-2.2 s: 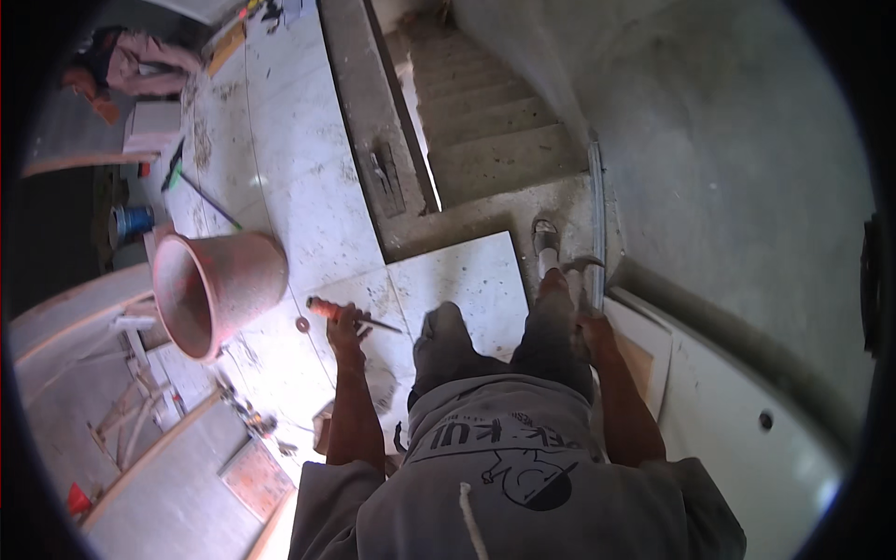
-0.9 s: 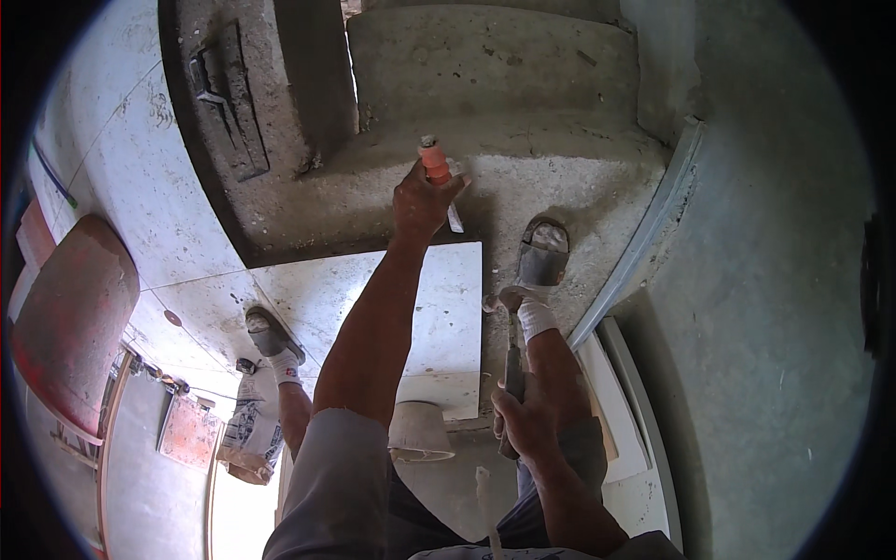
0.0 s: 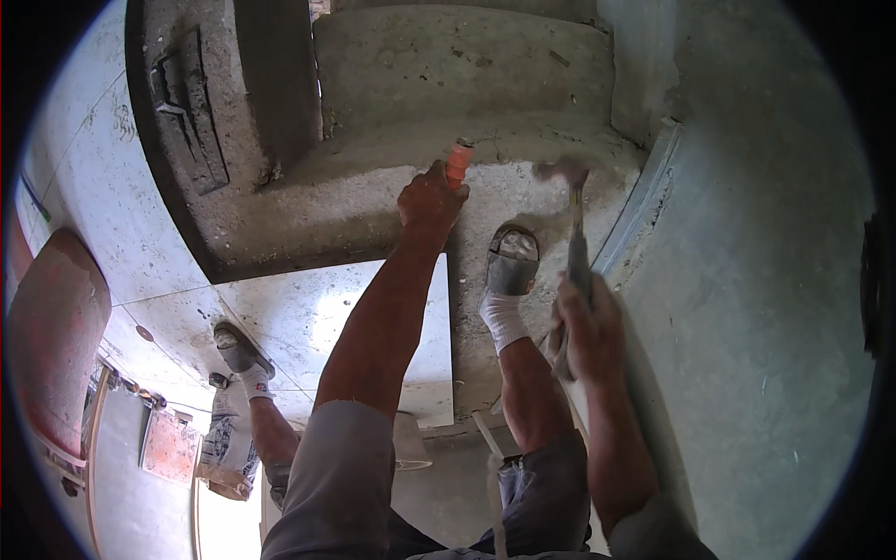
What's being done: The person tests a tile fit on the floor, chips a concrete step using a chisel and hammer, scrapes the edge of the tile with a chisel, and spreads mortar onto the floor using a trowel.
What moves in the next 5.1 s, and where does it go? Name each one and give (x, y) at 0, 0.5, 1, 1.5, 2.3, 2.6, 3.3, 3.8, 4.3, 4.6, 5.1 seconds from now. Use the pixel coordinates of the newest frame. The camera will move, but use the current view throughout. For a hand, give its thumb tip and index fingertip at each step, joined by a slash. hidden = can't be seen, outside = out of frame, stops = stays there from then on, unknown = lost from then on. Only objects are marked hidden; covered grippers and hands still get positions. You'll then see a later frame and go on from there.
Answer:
claw hammer: (577, 259) (524, 149) (563, 108) (617, 63) (609, 63) (570, 97) (523, 145) (588, 82) (583, 95) (582, 98) (535, 156)
right hand: (569, 276)/(564, 288) (532, 164)/(543, 193) (567, 120)/(562, 143) (578, 78)/(574, 115) (580, 94)/(574, 113) (555, 127)/(557, 153) (526, 149)/(543, 161) (551, 129)/(554, 153) (559, 122)/(561, 132) (576, 118)/(565, 140) (541, 167)/(547, 171)

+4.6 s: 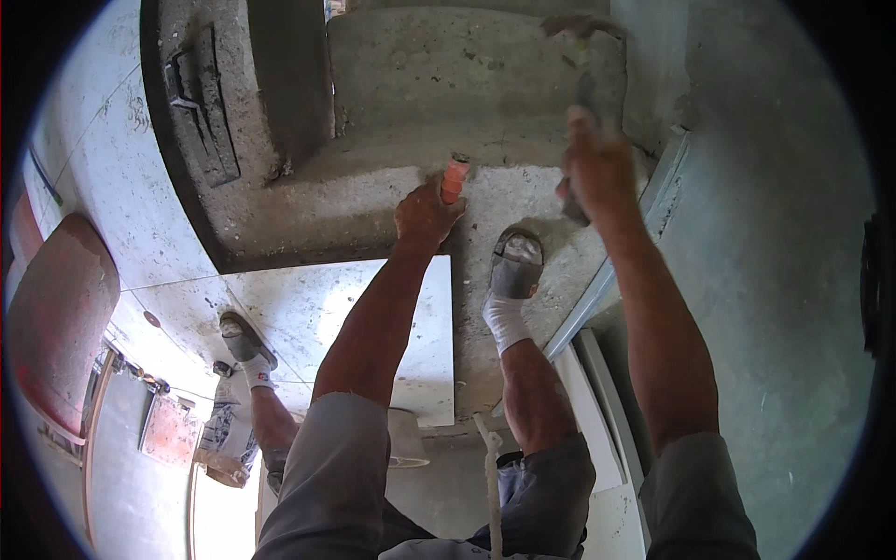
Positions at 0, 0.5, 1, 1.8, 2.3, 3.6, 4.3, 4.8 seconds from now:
chisel with orange handle: (449, 195) (448, 195) (443, 195) (449, 204) (454, 232) (588, 264) stops
claw hammer: (584, 104) (536, 160) (512, 177) hidden hidden (551, 289) stops
large white floor tile with brown underside: (347, 322) (347, 322) (347, 322) (347, 322) (335, 328) (347, 333) (298, 389) (257, 391)
left hand: (465, 207)/(439, 184) (464, 207)/(438, 184) (464, 208)/(434, 188) (465, 212)/(435, 197) (463, 260)/(444, 240) (460, 285)/(452, 280) (346, 466)/(328, 446) (241, 500)/(212, 466)
right hand: (579, 123)/(568, 145) (543, 171)/(551, 176) (518, 200)/(528, 215) (457, 156)/(463, 153) (469, 191)/(475, 187) (443, 312)/(444, 295) (344, 476)/(355, 459) (253, 507)/(257, 488)

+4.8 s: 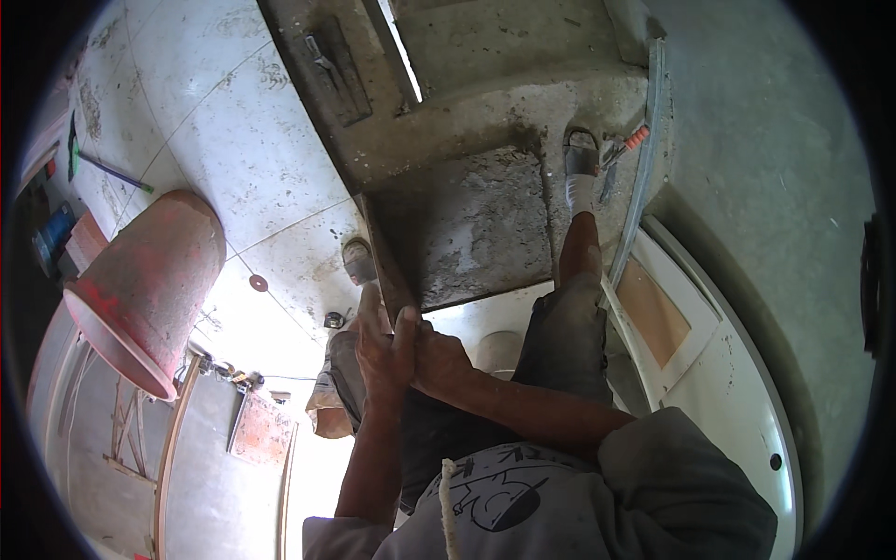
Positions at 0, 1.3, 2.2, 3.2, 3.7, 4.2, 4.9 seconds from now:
large white floor tile with brown underside: (392, 287) (371, 309) (363, 312) (368, 291) (366, 304) (374, 299) (359, 301)
left hand: (407, 320)/(376, 295) (374, 385)/(363, 376) (356, 377)/(345, 369) (378, 379)/(366, 373) (372, 383)/(364, 377) (400, 381)/(392, 378) (371, 377)/(363, 374)
right hand: (405, 360)/(412, 334) (421, 369)/(428, 354) (517, 427)/(516, 427) (391, 428)/(404, 415) (466, 413)/(477, 402) (499, 405)/(503, 393) (536, 420)/(536, 395)

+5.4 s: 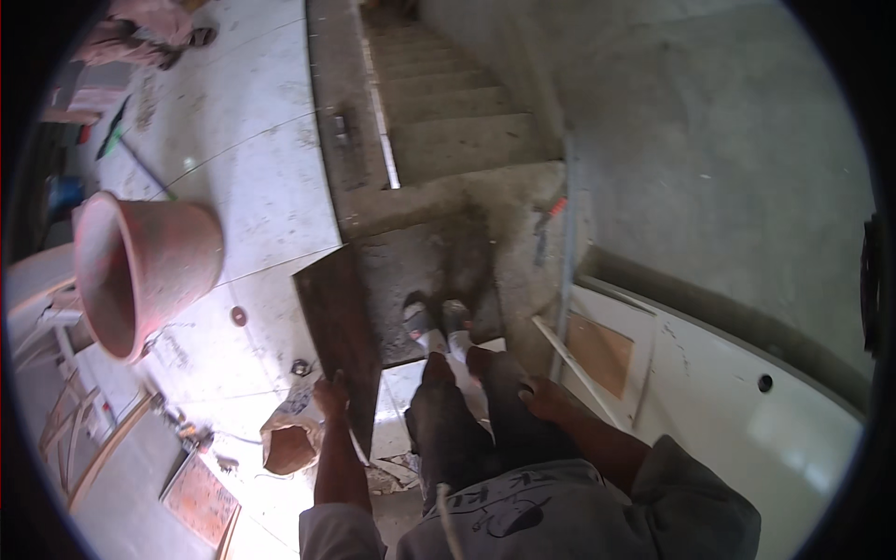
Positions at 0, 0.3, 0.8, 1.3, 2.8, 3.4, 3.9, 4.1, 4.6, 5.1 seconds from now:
chisel with orange handle: (552, 213) (552, 213) (552, 213) (562, 214) (309, 233) (298, 247) (329, 228) (315, 237) (307, 250) (316, 206)
left hand: (344, 371)/(333, 380) (341, 371)/(333, 383) (338, 377)/(327, 383) (333, 378)/(316, 379) (331, 360)/(334, 381) (326, 359)/(330, 382) stops
right hand: (521, 394)/(523, 380) (542, 352)/(548, 349) (565, 261)/(566, 262) (550, 214)/(556, 199) (296, 286)/(304, 275) (294, 276)/(298, 265) (301, 283)/(300, 278) (300, 283)/(304, 274) (294, 287)/(300, 280) (299, 259)/(293, 233)

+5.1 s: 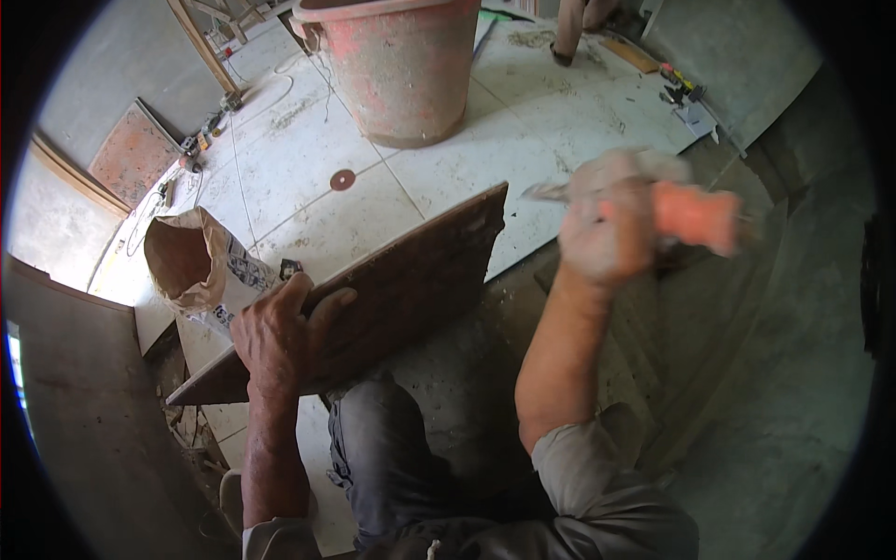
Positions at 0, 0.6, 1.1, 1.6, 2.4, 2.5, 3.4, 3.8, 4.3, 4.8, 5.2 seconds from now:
chisel with orange handle: (641, 207) (577, 197) (666, 217) (692, 254) (685, 233) (563, 208) (551, 219) (553, 213) (568, 230) (641, 250) (647, 247)
left hand: (345, 289)/(299, 309) (341, 287)/(299, 303) (351, 300)/(307, 315) (349, 303)/(304, 321) (349, 305)/(308, 326) (349, 306)/(306, 327) (350, 304)/(306, 325) (348, 298)/(304, 317) (349, 305)/(304, 323) stops
right hand: (597, 181)/(638, 164) (550, 163)/(570, 159) (637, 190)/(672, 183) (610, 211)/(639, 211) (645, 191)/(673, 194) (570, 184)/(590, 196) (523, 191)/(568, 167) (526, 187)/(550, 191) (544, 205)/(566, 203) (605, 225)/(627, 226) (627, 214)/(633, 233)

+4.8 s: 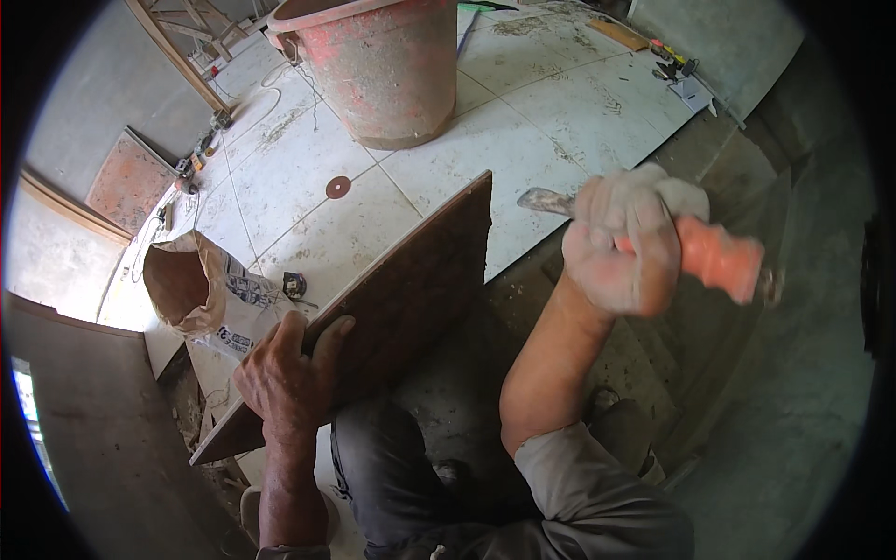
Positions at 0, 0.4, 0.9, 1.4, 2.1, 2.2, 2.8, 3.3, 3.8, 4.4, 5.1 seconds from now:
chisel with orange handle: (651, 238) (658, 233) (567, 276) (596, 360) (632, 409) (677, 422) (729, 447) (754, 458) (758, 340) (623, 320) (651, 246)
large white floor tile with brown underside: (389, 319) (387, 316) (377, 330) (376, 332) (398, 337) (399, 336) (311, 393) (323, 387) (316, 386) (359, 351) (387, 339)
left hand: (343, 324)/(304, 346) (344, 323)/(305, 346) (344, 323)/(304, 349) (338, 311)/(297, 325) (337, 306)/(289, 289) (345, 308)/(297, 289) (354, 323)/(327, 315) (356, 331)/(348, 319) (357, 318)/(346, 313) (341, 322)/(310, 334) (350, 325)/(313, 348)
right hand: (609, 213)/(633, 212) (633, 198)/(640, 219) (548, 262)/(558, 278) (591, 338)/(597, 341) (611, 407)/(616, 397) (660, 421)/(663, 413) (688, 471)/(695, 467) (719, 485)/(743, 446) (759, 330)/(778, 307) (709, 260)/(635, 286) (761, 195)/(677, 225)

